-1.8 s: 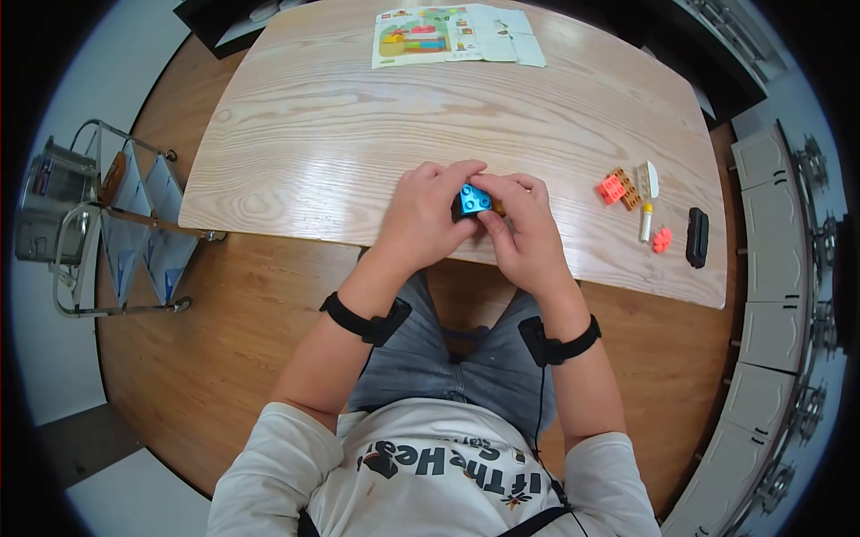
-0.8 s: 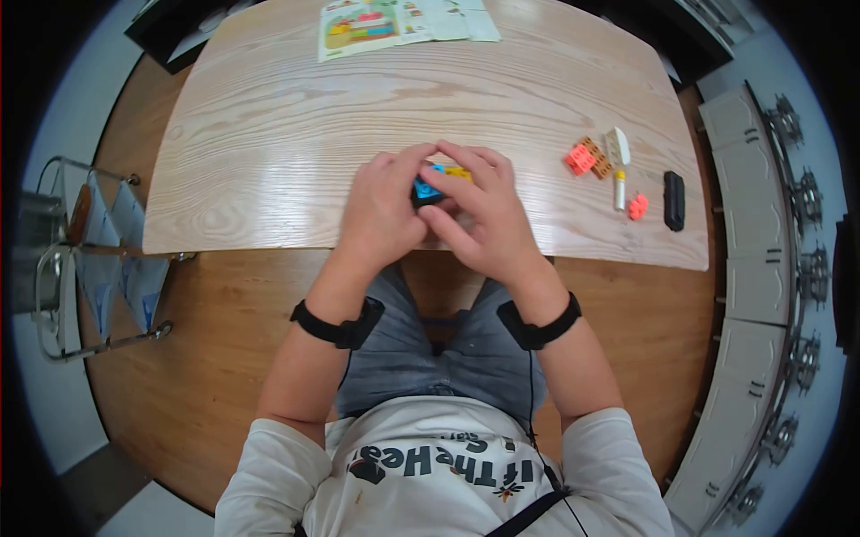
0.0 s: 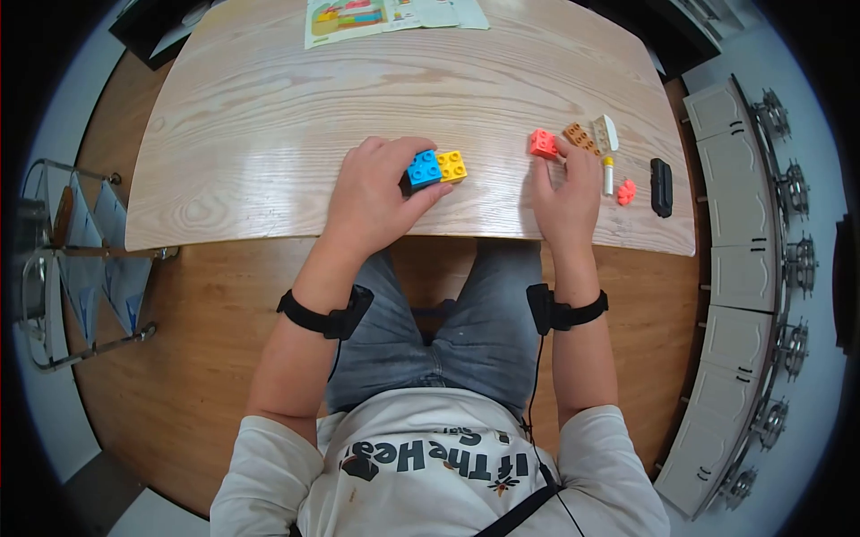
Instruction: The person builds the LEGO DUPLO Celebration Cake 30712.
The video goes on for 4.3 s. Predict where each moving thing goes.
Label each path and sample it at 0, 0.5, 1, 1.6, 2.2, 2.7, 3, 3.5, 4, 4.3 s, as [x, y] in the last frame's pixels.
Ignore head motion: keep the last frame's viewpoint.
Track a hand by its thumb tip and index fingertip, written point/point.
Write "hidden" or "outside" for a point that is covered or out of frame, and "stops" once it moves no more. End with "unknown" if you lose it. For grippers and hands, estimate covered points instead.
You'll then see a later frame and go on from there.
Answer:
blue square brick: [425, 168] [425, 169] [423, 166] [423, 169] [423, 172] [424, 173] [423, 173] [413, 181] [409, 182] hidden
coral square brick: [543, 144] [453, 165] [449, 159] [441, 164] [450, 165] [449, 166] [449, 166] hidden hidden hidden
brown 2x4 plate: [582, 140] [582, 140] [582, 140] [582, 140] [578, 137] [543, 138] [525, 139] [433, 161] stops
right hand: [537, 161]/[554, 145] [446, 184]/[450, 150] [449, 175]/[443, 146] [415, 216]/[439, 132] [566, 159]/[583, 139] [550, 163]/[557, 149] [525, 158]/[538, 150] [456, 182]/[439, 156] [458, 182]/[438, 159] [453, 187]/[438, 161]

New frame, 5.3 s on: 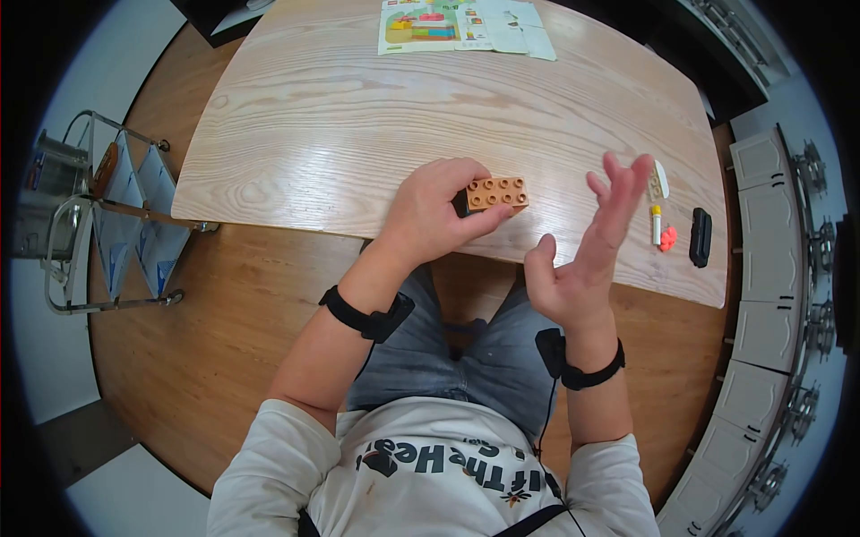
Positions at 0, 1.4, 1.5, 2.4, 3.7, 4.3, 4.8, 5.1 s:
coral flower piece: [668, 239] [671, 242] [678, 245] [505, 192] [504, 192] [505, 188] stops
left hand: [497, 215]/[482, 184] [500, 213]/[484, 177] [501, 214]/[484, 178] [482, 209]/[490, 169] [484, 214]/[488, 181] [493, 216]/[494, 179] [490, 217]/[491, 174] [499, 215]/[499, 168]
right hand: [543, 240]/[590, 162] [659, 232]/[681, 224] [667, 232]/[689, 226] [488, 199]/[496, 155] [482, 208]/[490, 159] [503, 207]/[574, 129] [483, 216]/[520, 150] [511, 200]/[516, 171]

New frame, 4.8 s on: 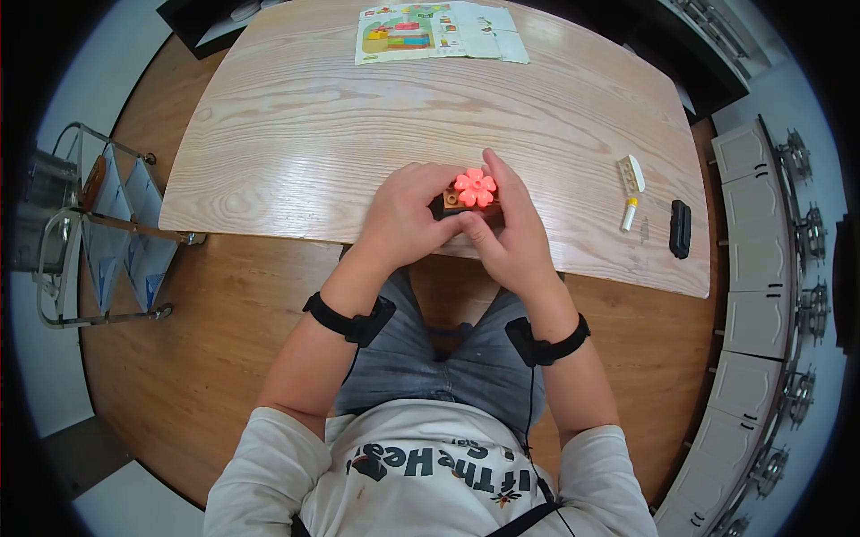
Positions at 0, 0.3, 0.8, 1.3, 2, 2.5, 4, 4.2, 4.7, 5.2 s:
white curved brick: [630, 175] [630, 175] [630, 175] [630, 175] [632, 174] [604, 172] [516, 199] stops
white toy candle with yellow flame: [629, 213] [629, 213] [629, 213] [629, 213] [629, 213] hidden [548, 180] [541, 181] [533, 178] [533, 185]
right hand: [457, 216]/[491, 151] [484, 200]/[489, 171] [480, 200]/[488, 174] [505, 200]/[514, 173] [636, 181]/[640, 182] [601, 177]/[609, 163] [539, 183]/[546, 157] [526, 189]/[535, 164] [522, 189]/[531, 161] [519, 196]/[532, 171]

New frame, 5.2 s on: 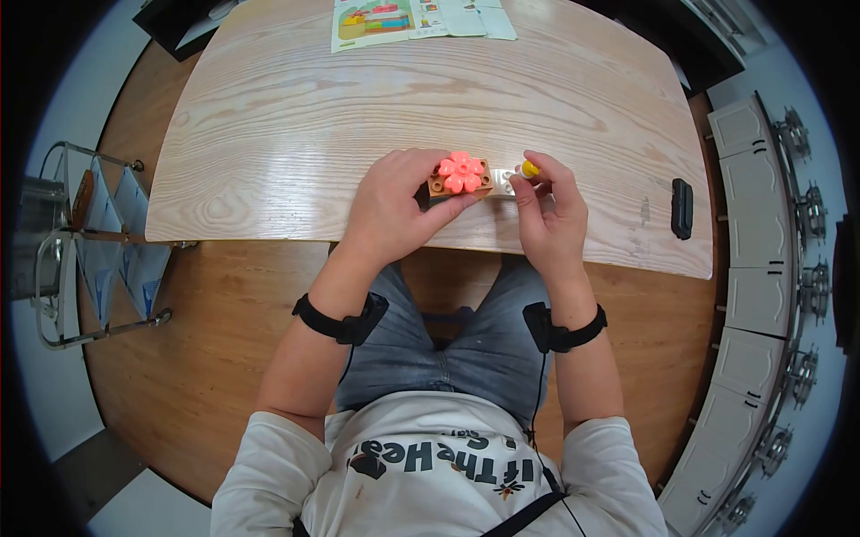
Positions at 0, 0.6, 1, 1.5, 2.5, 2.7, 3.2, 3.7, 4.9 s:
left hand: [468, 201]/[452, 163] [464, 203]/[452, 165] [468, 202]/[452, 165] [468, 203]/[452, 165] [467, 203]/[453, 163] [463, 203]/[452, 163] [465, 202]/[454, 163] [462, 200]/[448, 149] [458, 192]/[443, 140]

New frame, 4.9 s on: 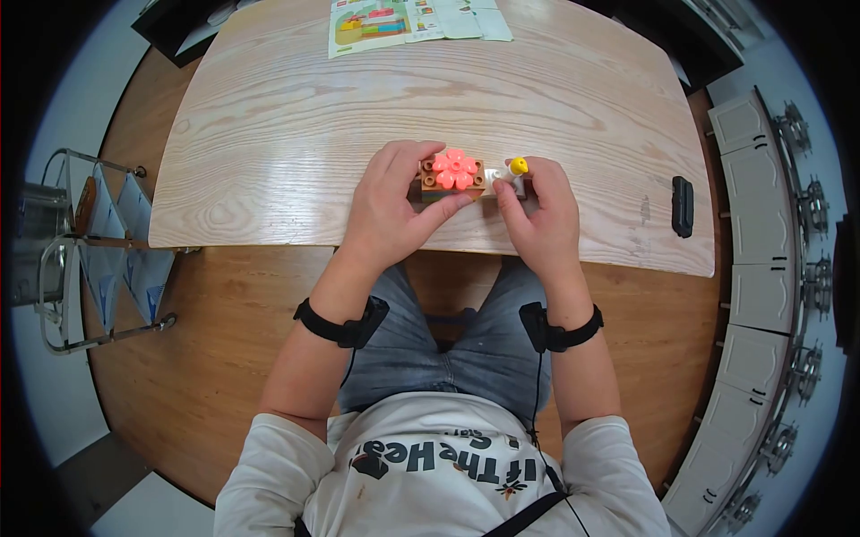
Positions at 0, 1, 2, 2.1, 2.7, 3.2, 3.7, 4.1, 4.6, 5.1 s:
left hand: [456, 195]/[440, 143] [458, 201]/[440, 156] stops

